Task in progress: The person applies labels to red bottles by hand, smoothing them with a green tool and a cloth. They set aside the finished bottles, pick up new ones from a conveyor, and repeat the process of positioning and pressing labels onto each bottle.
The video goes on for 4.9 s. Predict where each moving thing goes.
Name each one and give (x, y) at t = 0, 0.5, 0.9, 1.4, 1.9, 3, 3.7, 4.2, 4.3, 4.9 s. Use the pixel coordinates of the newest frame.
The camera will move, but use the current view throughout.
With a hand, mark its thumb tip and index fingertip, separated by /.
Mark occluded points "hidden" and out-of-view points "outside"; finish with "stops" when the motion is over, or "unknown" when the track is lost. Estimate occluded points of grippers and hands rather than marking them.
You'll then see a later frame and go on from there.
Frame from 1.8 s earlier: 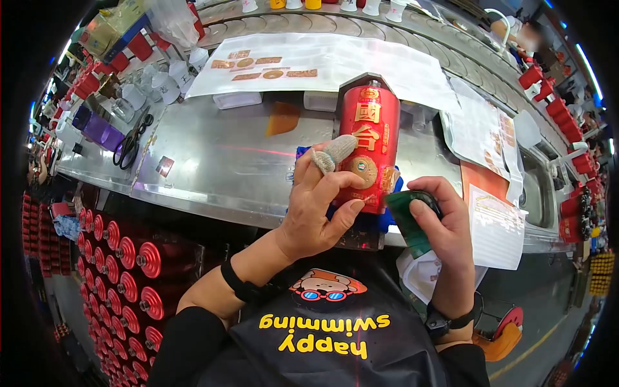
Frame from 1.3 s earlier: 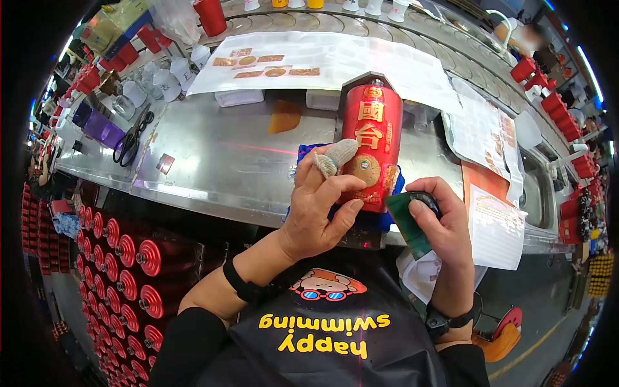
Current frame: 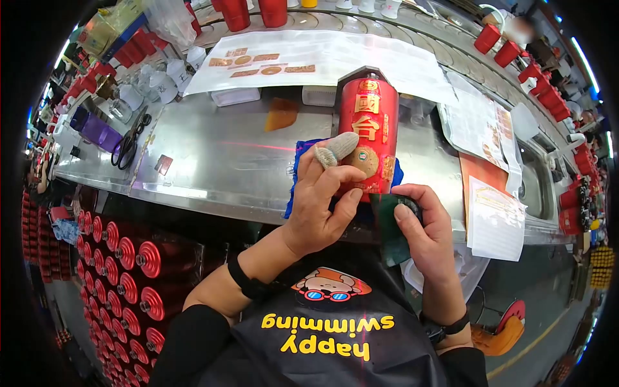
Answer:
green scraper: (394, 225) (405, 220) (410, 213) (415, 200) (415, 199) (414, 200) (414, 203) (410, 201) (405, 202) (405, 207)
left hand: (354, 191)/(359, 173) (354, 198)/(354, 177) (363, 174)/(356, 158) (364, 188)/(377, 176) (365, 191)/(374, 186) (364, 186)/(376, 178) (365, 185)/(382, 174) (362, 178)/(375, 167) (360, 176)/(373, 167) (358, 203)/(377, 190)
right hand: (397, 208)/(395, 192) (410, 201)/(411, 187) (413, 194)/(414, 179) (415, 186)/(415, 171) (416, 186)/(417, 171) (413, 185)/(414, 172) (414, 188)/(415, 175) (408, 188)/(408, 174) (405, 188)/(405, 173) (403, 191)/(404, 176)

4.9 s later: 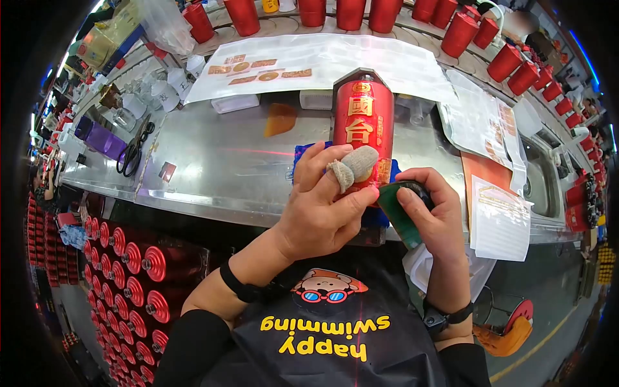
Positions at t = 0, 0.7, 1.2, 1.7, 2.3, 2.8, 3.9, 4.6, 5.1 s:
left hand: (354, 207)/(372, 193) (355, 212)/(371, 198) (356, 214)/(372, 201) (350, 213)/(366, 193) (351, 204)/(343, 152) (351, 196)/(327, 138) (354, 205)/(328, 140) (369, 194)/(346, 128) (357, 179)/(336, 129)
right hand: (400, 193)/(401, 178) (401, 193)/(403, 182) (401, 191)/(402, 179) (403, 195)/(406, 181) (406, 196)/(411, 182) (411, 192)/(416, 179) (407, 195)/(410, 184) (401, 196)/(403, 185) (410, 198)/(413, 171)

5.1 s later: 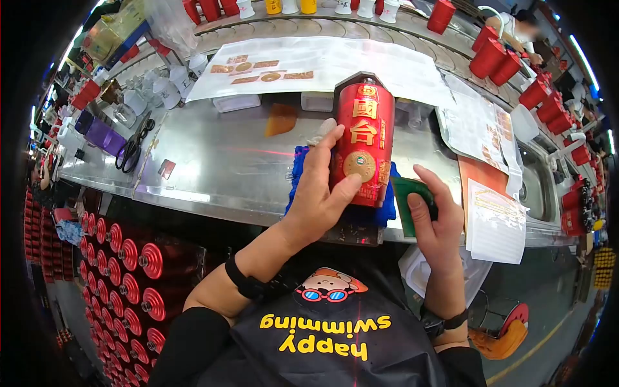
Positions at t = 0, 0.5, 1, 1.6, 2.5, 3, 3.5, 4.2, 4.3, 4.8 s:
green scraper: (410, 204) (409, 194) (401, 196) (399, 195) (399, 196) (398, 193) (406, 155) (413, 172) (411, 171) (415, 158)
left hand: (358, 179)/(338, 129) (351, 176)/(334, 134) (343, 175)/(332, 137) (341, 180)/(330, 141) (337, 179)/(330, 143) (342, 186)/(329, 144) (356, 207)/(333, 138) (349, 205)/(324, 147) (341, 187)/(323, 154) (331, 162)/(319, 160)
right hand: (409, 198)/(413, 172) (399, 210)/(375, 185) (394, 212)/(372, 190) (385, 212)/(371, 189) (385, 208)/(371, 189) (388, 208)/(377, 184) (396, 146)/(404, 128) (408, 159)/(413, 142) (406, 158)/(409, 141) (415, 157)/(407, 133)

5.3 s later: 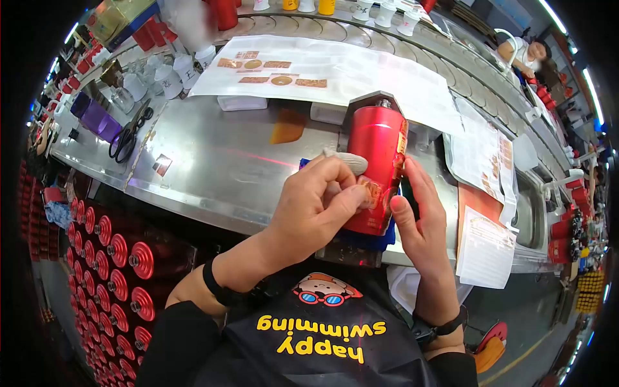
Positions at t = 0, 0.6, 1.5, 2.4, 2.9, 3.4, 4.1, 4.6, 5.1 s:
red bottle with gold lettering: (373, 169) (373, 168) (374, 168) (374, 168) (374, 168) (374, 167) (371, 165) (340, 160) (257, 134)
green scraper: (409, 196) (400, 200) (397, 201) (399, 201) (401, 200) hidden hidden hidden hidden
gold label decal: (368, 193) (357, 190) (359, 191) (369, 191) (370, 194) (368, 194) (352, 194) (341, 190) hidden
left hand: (359, 192)/(349, 194) (336, 188)/(327, 191) (338, 189)/(329, 193) (358, 191)/(345, 183) (363, 182)/(353, 182) (356, 190)/(340, 189) (339, 175)/(330, 175) (332, 177)/(319, 188) (326, 165)/(315, 167)
right hand: (390, 199)/(408, 161) (369, 199)/(408, 151) (363, 195)/(408, 151) (368, 199)/(408, 152) (374, 199)/(407, 153) (371, 197)/(408, 153) (378, 192)/(395, 151) (392, 209)/(409, 177) (454, 190)/(462, 166)

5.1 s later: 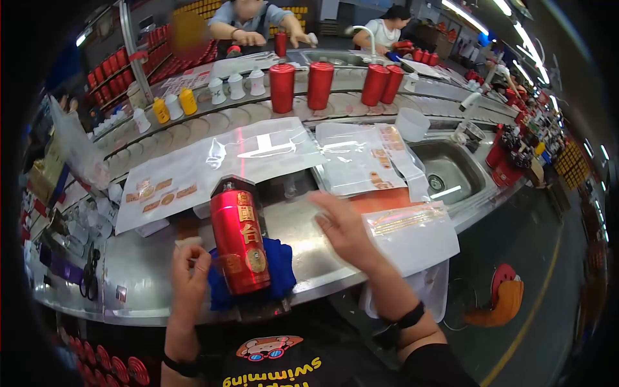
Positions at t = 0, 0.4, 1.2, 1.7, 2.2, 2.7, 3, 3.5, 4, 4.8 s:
green scraper: hidden hidden hidden hidden (209, 58) (110, 172) (101, 154) hidden hidden hidden
plain red bottle: (374, 85) (374, 85) (379, 79) (325, 41) (168, 92) (104, 199) (101, 182) (122, 180) (109, 217) (104, 241)
plain red bottle: hidden hidden hidden hidden hidden hidden (95, 167) (109, 152) (82, 173) (83, 244)
left hand: (205, 254)/(203, 257) (174, 209)/(178, 218) (188, 126)/(189, 137) (161, 166)/(163, 172) (133, 214)/(134, 209) (84, 171)/(87, 166) (91, 146)/(87, 145) (101, 131)/(97, 134) (66, 152)/(70, 151) (68, 225)/(66, 222)
right hand: (316, 218)/(311, 195) (405, 65)/(405, 61) (383, 70)/(387, 70) (346, 34)/(348, 32) (188, 52)/(190, 51) (98, 166)/(102, 158) (96, 154)/(108, 138) (114, 154)/(133, 137) (93, 196)/(90, 186) (88, 221)/(84, 211)

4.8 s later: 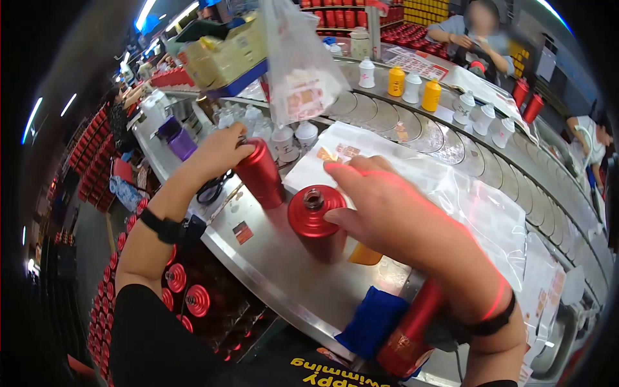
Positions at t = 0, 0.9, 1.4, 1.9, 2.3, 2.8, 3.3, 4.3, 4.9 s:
red bottle with gold lettering: (411, 331) (411, 331) (411, 331) (411, 331) (411, 331) (411, 331) (411, 331) (426, 321) (424, 320)
green scraper: hidden (542, 292) (535, 321) (524, 354) (507, 384) (488, 364) (469, 354) (455, 337) (449, 329)
plain red bottle: hidden (365, 83) (302, 94) (183, 138) (221, 181) (226, 179) stops
left hand: (253, 141)/(249, 132) (367, 61)/(364, 56) unknown
right hand: (340, 213)/(339, 184) (536, 291)/(541, 273) unknown

